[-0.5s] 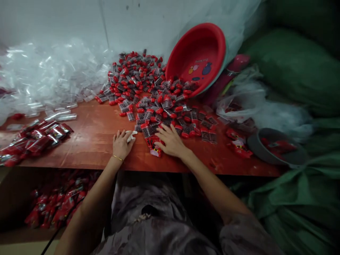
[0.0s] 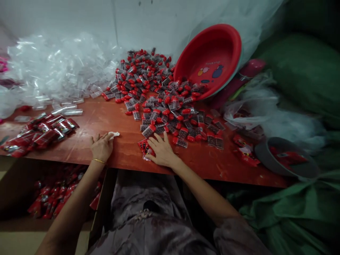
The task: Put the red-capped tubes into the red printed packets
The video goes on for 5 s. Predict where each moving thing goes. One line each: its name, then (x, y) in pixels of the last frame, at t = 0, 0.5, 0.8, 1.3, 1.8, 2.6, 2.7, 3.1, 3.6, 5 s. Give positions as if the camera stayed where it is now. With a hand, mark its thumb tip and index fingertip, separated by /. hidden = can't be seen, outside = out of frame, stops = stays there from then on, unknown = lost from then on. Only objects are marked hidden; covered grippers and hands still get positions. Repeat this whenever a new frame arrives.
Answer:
stack of red printed packets: (146, 148) (144, 149) (144, 149) (149, 147) (148, 146) (147, 145) (141, 140) stops
red printed packet: hidden hidden hidden hidden hidden hidden (144, 136) (147, 143) (147, 144) (153, 141)
left hand: (113, 138)/(114, 134) (129, 145)/(128, 138) (112, 137)/(109, 138) (144, 154)/(146, 148) (143, 145)/(139, 137) (142, 142)/(144, 137) (143, 141)/(142, 135) (147, 149)/(146, 150) (147, 144)/(143, 149) (157, 149)/(154, 149)
right hand: (145, 156)/(146, 141) (158, 139)/(157, 136) (159, 139)/(158, 136) (160, 151)/(157, 149) (159, 150)/(156, 149) (148, 142)/(147, 142) (148, 139)/(147, 144) (149, 149)/(149, 156) (165, 144)/(159, 140) (163, 156)/(160, 156)

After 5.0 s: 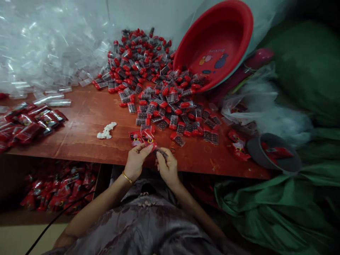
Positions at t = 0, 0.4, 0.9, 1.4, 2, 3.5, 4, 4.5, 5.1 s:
left hand: (153, 146)/(150, 145) (152, 146)/(148, 146) (151, 146)/(148, 148) (149, 133)/(150, 140) (149, 140)/(148, 143) (148, 137)/(145, 143) (148, 138)/(146, 142) (153, 146)/(152, 145) (159, 148)/(158, 149)
right hand: (159, 152)/(156, 152) (159, 150)/(156, 151) (158, 153)/(158, 149) (161, 150)/(156, 153) (160, 152)/(155, 150) (162, 160)/(158, 154) (162, 159)/(160, 156) (165, 153)/(161, 157) (162, 152)/(158, 153)

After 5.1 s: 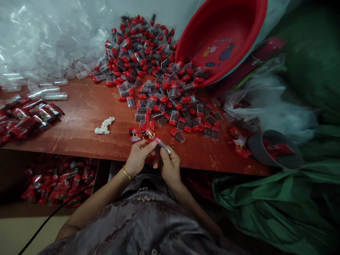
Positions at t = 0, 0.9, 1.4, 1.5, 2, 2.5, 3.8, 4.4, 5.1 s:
red printed packet: (150, 132) (151, 130) (157, 132) (160, 134) (166, 137) (172, 136) (174, 146) stops
red-capped tube: (162, 146) (161, 145) (161, 145) (164, 144) (169, 145) hidden hidden hidden hidden
left hand: (158, 144)/(157, 145) (156, 142)/(156, 149) (158, 141)/(155, 153) (162, 143)/(160, 153) (167, 141)/(163, 149) (175, 142)/(171, 148) (169, 150)/(172, 142) (173, 149)/(176, 141) (171, 148)/(172, 143)
right hand: (161, 148)/(157, 149) (160, 149)/(154, 153) (165, 149)/(158, 153) (168, 149)/(160, 153) (169, 149)/(163, 150) (173, 150)/(166, 147) (167, 150)/(169, 146) (176, 151)/(174, 144) (177, 151)/(178, 143)

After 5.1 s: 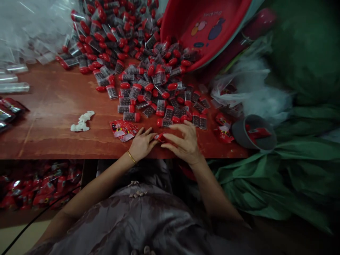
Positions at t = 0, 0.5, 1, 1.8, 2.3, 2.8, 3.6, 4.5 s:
red printed packet: (160, 137) (161, 136) (163, 137) (160, 138) (55, 149) (4, 122) outside outside
left hand: (157, 141)/(158, 135) (158, 141)/(159, 137) (158, 143)/(159, 131) (156, 143)/(157, 135) (64, 152)/(73, 150) (38, 121)/(19, 111) (120, 131)/(121, 127) (127, 134)/(128, 132)
right hand: (162, 145)/(162, 136) (160, 142)/(160, 131) (158, 141)/(157, 137) (158, 142)/(158, 140) (166, 138)/(161, 135) (166, 135)/(161, 133) (161, 134)/(158, 133) (132, 133)/(130, 135)

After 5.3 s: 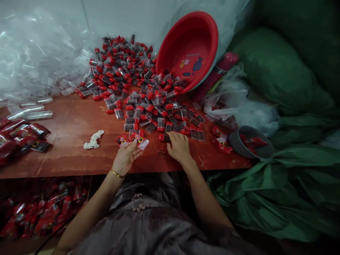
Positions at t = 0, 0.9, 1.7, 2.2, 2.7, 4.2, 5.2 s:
red printed packet: (139, 141) (143, 149) (140, 144) (141, 143) (136, 143) (50, 137) (50, 137)
red-capped tube: (166, 138) (158, 162) (153, 153) (150, 152) hidden hidden hidden
left hand: (139, 140)/(136, 144) (145, 146)/(144, 148) (151, 149)/(149, 151) (150, 150)/(152, 158) (142, 148)/(141, 153) (138, 149)/(137, 146) (143, 143)/(142, 146)
right hand: (167, 142)/(165, 134) (167, 161)/(162, 164) (160, 154)/(155, 154) (156, 153)/(152, 155) (140, 150)/(142, 154) (143, 146)/(144, 154) (170, 160)/(165, 159)

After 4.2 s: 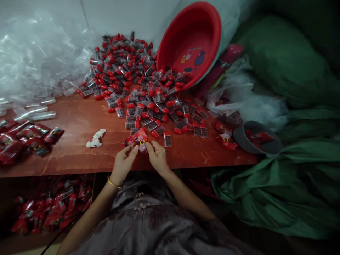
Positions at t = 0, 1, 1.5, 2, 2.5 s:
red printed packet: (140, 139) (144, 141) (146, 145) (145, 138) (145, 135)
red-capped tube: hidden (169, 154) (159, 158) (157, 151) (155, 148)
left hand: (140, 146)/(139, 143) (145, 140)/(144, 143) (150, 146)/(147, 150) (154, 146)/(153, 146) (151, 141)/(152, 146)
right hand: (145, 143)/(146, 152) (172, 156)/(167, 156) (165, 161)/(162, 162) (159, 156)/(155, 155) (156, 154)/(154, 157)

